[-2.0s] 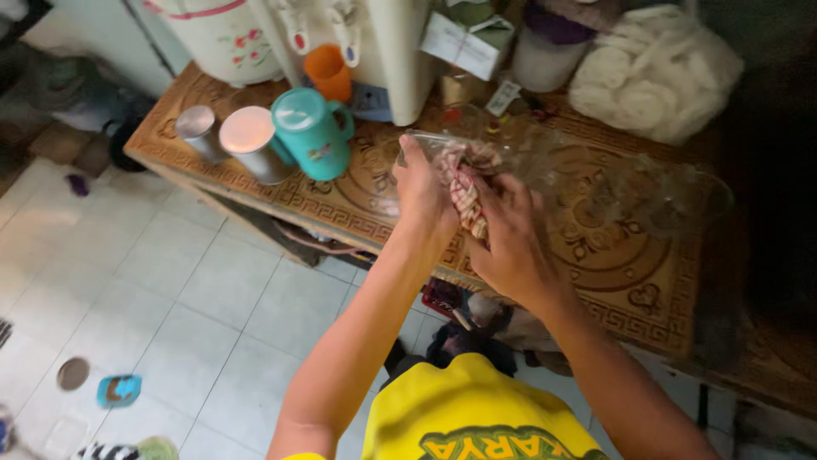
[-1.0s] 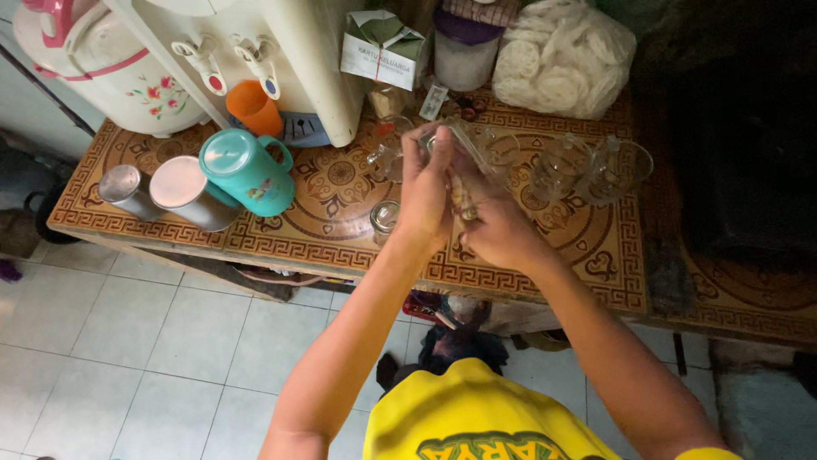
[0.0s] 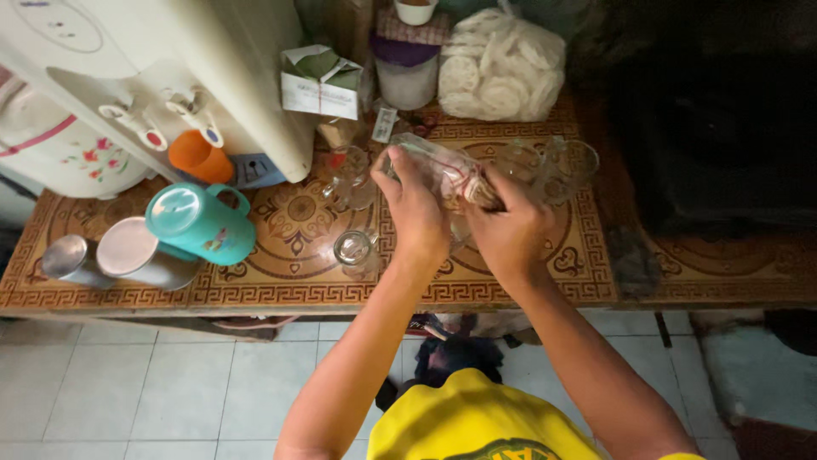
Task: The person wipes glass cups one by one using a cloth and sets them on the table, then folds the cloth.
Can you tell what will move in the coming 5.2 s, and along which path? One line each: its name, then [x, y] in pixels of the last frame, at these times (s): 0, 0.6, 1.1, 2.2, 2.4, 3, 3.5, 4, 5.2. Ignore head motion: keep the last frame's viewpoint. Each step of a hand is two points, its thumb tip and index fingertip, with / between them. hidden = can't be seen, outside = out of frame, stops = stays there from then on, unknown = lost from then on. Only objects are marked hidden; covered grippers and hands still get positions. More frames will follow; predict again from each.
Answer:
red and white checked cloth: [465, 185] [484, 182] [497, 190] [476, 193] [489, 208] [502, 185] [497, 176] [483, 178] [543, 169]
clear glass cup: [425, 166] [465, 152] [465, 159] [464, 164] [475, 180] [490, 168] [472, 148] [453, 158] [443, 180]
left hand: [392, 154]/[401, 148] [445, 140]/[452, 134] [435, 128]/[441, 125] [462, 147]/[453, 138] [478, 157]/[444, 130] [493, 135]/[464, 108] [450, 118]/[442, 112] [440, 132]/[434, 145] [423, 127]/[443, 142]
right hand: [467, 191]/[478, 171] [496, 200]/[474, 164] [487, 204]/[491, 176] [478, 217]/[472, 154] [491, 223]/[489, 159] [502, 209]/[509, 160] [500, 215]/[507, 165] [479, 206]/[494, 167] [541, 177]/[526, 150]

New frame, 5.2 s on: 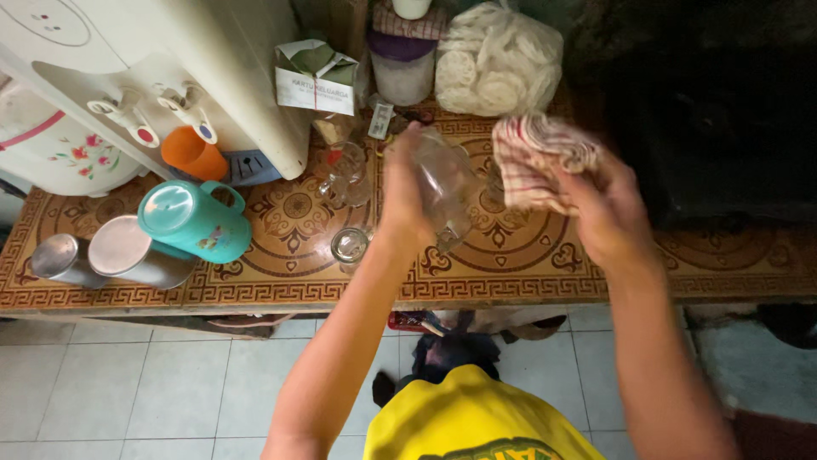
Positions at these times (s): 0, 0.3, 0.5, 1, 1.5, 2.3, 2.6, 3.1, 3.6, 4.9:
red and white checked cloth: [539, 164] [490, 152] [467, 179] [541, 156] [541, 168] [559, 196] [517, 173] [519, 179] [519, 189] [470, 163]
clear glass cup: [438, 176] [467, 197] [452, 197] [468, 201] [486, 223] [501, 222] [497, 212] [491, 196] [491, 197] [448, 204]
left hand: [416, 123]/[437, 138] [428, 136]/[452, 134] [413, 132]/[435, 128] [446, 142]/[458, 141] [509, 163]/[495, 136] [534, 162]/[517, 114] [485, 151]/[483, 148] [488, 142]/[474, 134] [481, 117]/[469, 135] [419, 156]/[452, 168]
right hand: [536, 172]/[521, 145] [480, 196]/[476, 175] [472, 220]/[471, 204] [587, 142]/[552, 133] [514, 223]/[556, 118] [558, 191]/[544, 173] [525, 195]/[519, 172] [530, 200]/[512, 190] [528, 215]/[512, 219] [469, 185]/[462, 197]

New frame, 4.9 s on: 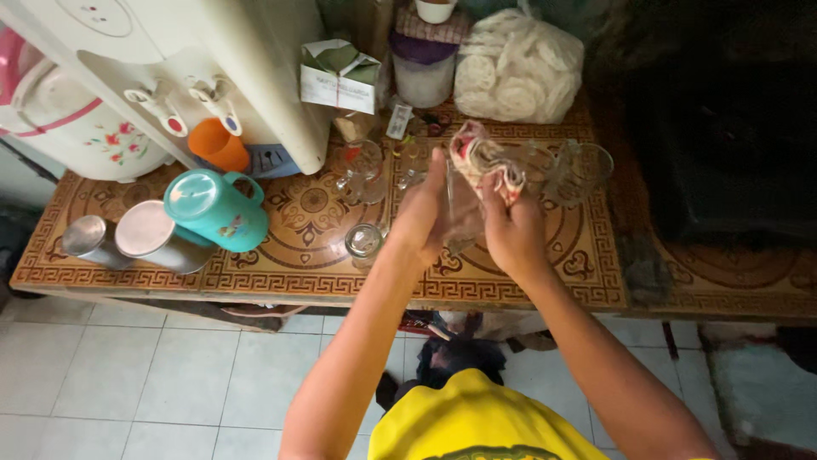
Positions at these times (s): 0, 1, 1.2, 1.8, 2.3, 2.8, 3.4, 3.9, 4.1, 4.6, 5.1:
red and white checked cloth: [486, 165] [462, 189] [469, 166] [431, 194] [450, 203] [455, 200] [533, 130] [465, 153] [449, 171] [464, 175] [467, 155]
clear glass cup: [462, 204] [425, 215] [438, 212] [402, 183] [429, 176] [437, 172] [403, 179] [446, 189] [438, 184] [444, 188] [452, 190]
left hand: [437, 155]/[468, 169] [452, 206]/[386, 117] [436, 171]/[391, 130] [370, 173]/[404, 169] [411, 146]/[412, 152] [426, 145]/[422, 147] [369, 156]/[396, 154] [419, 138]/[440, 149] [409, 146]/[427, 152] [422, 159]/[446, 155] [432, 160]/[464, 165]
right hand: [484, 186]/[477, 197] [470, 202]/[460, 180] [476, 199]/[459, 183] [442, 225]/[439, 182] [444, 231]/[426, 201] [456, 235]/[434, 185] [521, 149]/[509, 134] [465, 169]/[458, 179] [450, 199]/[445, 194] [469, 195]/[461, 191] [466, 187]/[464, 195]

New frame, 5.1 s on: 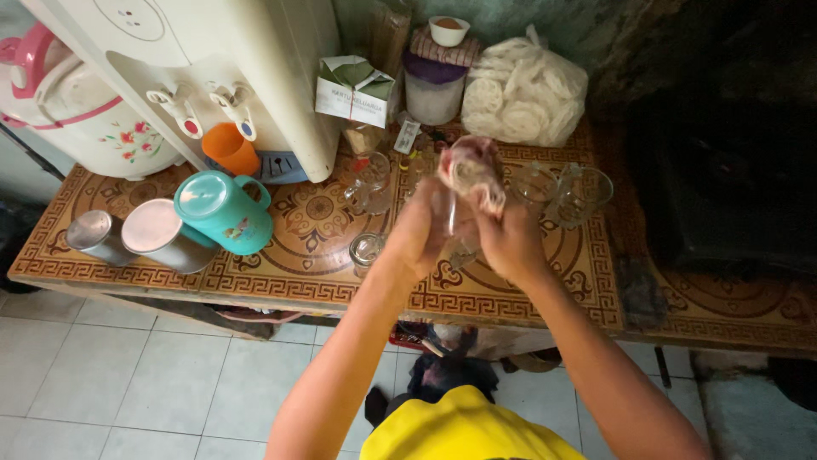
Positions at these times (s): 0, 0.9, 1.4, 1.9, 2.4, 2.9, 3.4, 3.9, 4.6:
red and white checked cloth: [472, 174] [495, 198] [489, 186] [481, 198] [486, 185] [470, 194] [462, 207] [440, 204] [495, 254]
clear glass cup: [456, 207] [445, 212] [456, 205] [444, 185] [453, 202] [439, 189] [431, 213] [429, 236] [421, 255]
left hand: [438, 177]/[468, 184] [460, 194]/[456, 181] [479, 230]/[467, 190] [418, 151]/[434, 138] [451, 176]/[460, 171] [422, 165]/[445, 156] [419, 192]/[406, 198] [445, 261]/[420, 205] [434, 277]/[413, 239]
right hand: [470, 205]/[467, 212] [489, 213]/[483, 218] [498, 217]/[487, 207] [482, 219]/[469, 200] [481, 210]/[469, 215] [477, 229]/[476, 246] [469, 233]/[469, 183] [453, 229]/[447, 202] [482, 259]/[483, 222]

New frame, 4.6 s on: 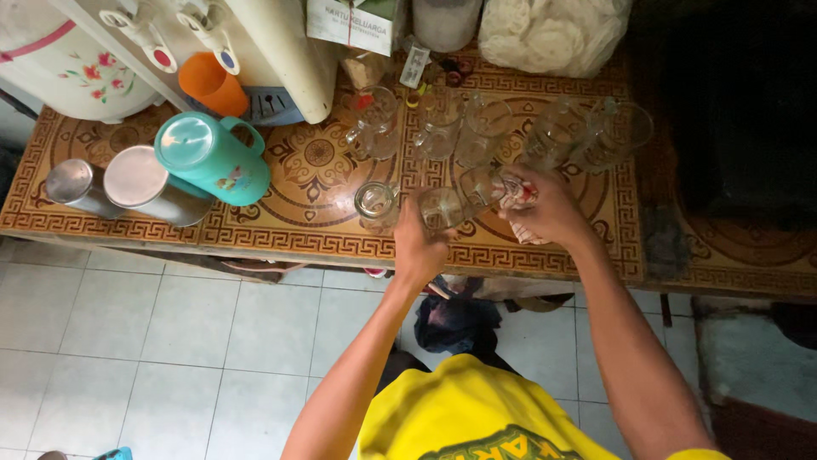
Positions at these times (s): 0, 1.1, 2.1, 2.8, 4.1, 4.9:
red and white checked cloth: [518, 204] [526, 231] [512, 176] [352, 189] [367, 179] [360, 155]
clear glass cup: [375, 204] [375, 204] [359, 210] [309, 196] [308, 181] [315, 165]
left hand: [450, 231]/[427, 189] [456, 223]/[438, 176] [389, 226]/[352, 177] [373, 205]/[348, 163] [359, 213]/[346, 150] [331, 135]/[344, 123]
right hand: [503, 211]/[506, 168] [501, 229]/[505, 195] [505, 179]/[507, 151] [369, 215]/[345, 174] [358, 198]/[344, 169] [380, 190]/[361, 132]

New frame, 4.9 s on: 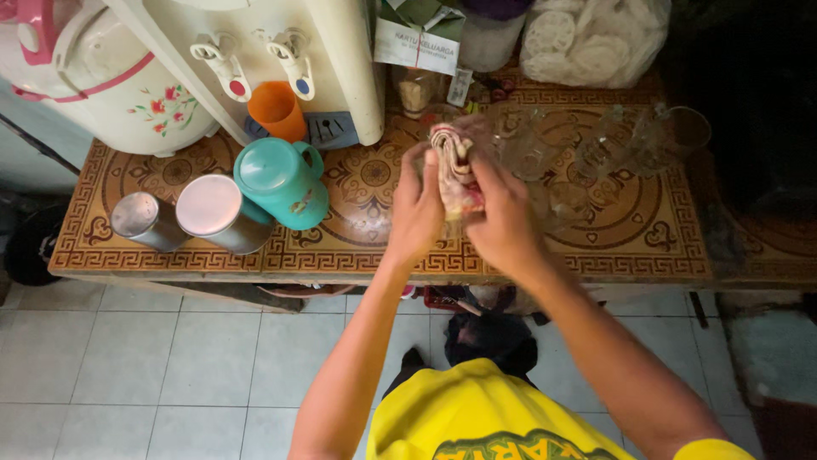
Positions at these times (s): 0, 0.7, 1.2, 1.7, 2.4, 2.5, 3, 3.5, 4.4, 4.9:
red and white checked cloth: [456, 170] [459, 170] [465, 168] [511, 201] [493, 228] [493, 227] [469, 208] [449, 198] [453, 170] [441, 166]
clear glass cup: [437, 179] [437, 178] [431, 190] [424, 195] [431, 219] [429, 216] [415, 195] [432, 207] [437, 189] [436, 204]
left hand: [434, 151]/[432, 141] [417, 157]/[419, 156] [421, 156]/[418, 152] [400, 160]/[418, 171] [436, 191]/[438, 166] [432, 187]/[438, 167] [413, 163]/[431, 164] [422, 168]/[446, 170] [431, 179]/[444, 179] [426, 180]/[443, 174]
right hand: [471, 203]/[462, 147] [457, 203]/[445, 179] [472, 209]/[458, 190] [519, 184]/[513, 173] [473, 232]/[467, 188] [475, 224]/[467, 187] [462, 223]/[461, 192] [462, 208]/[448, 169] [465, 161]/[472, 152] [450, 175]/[455, 148]

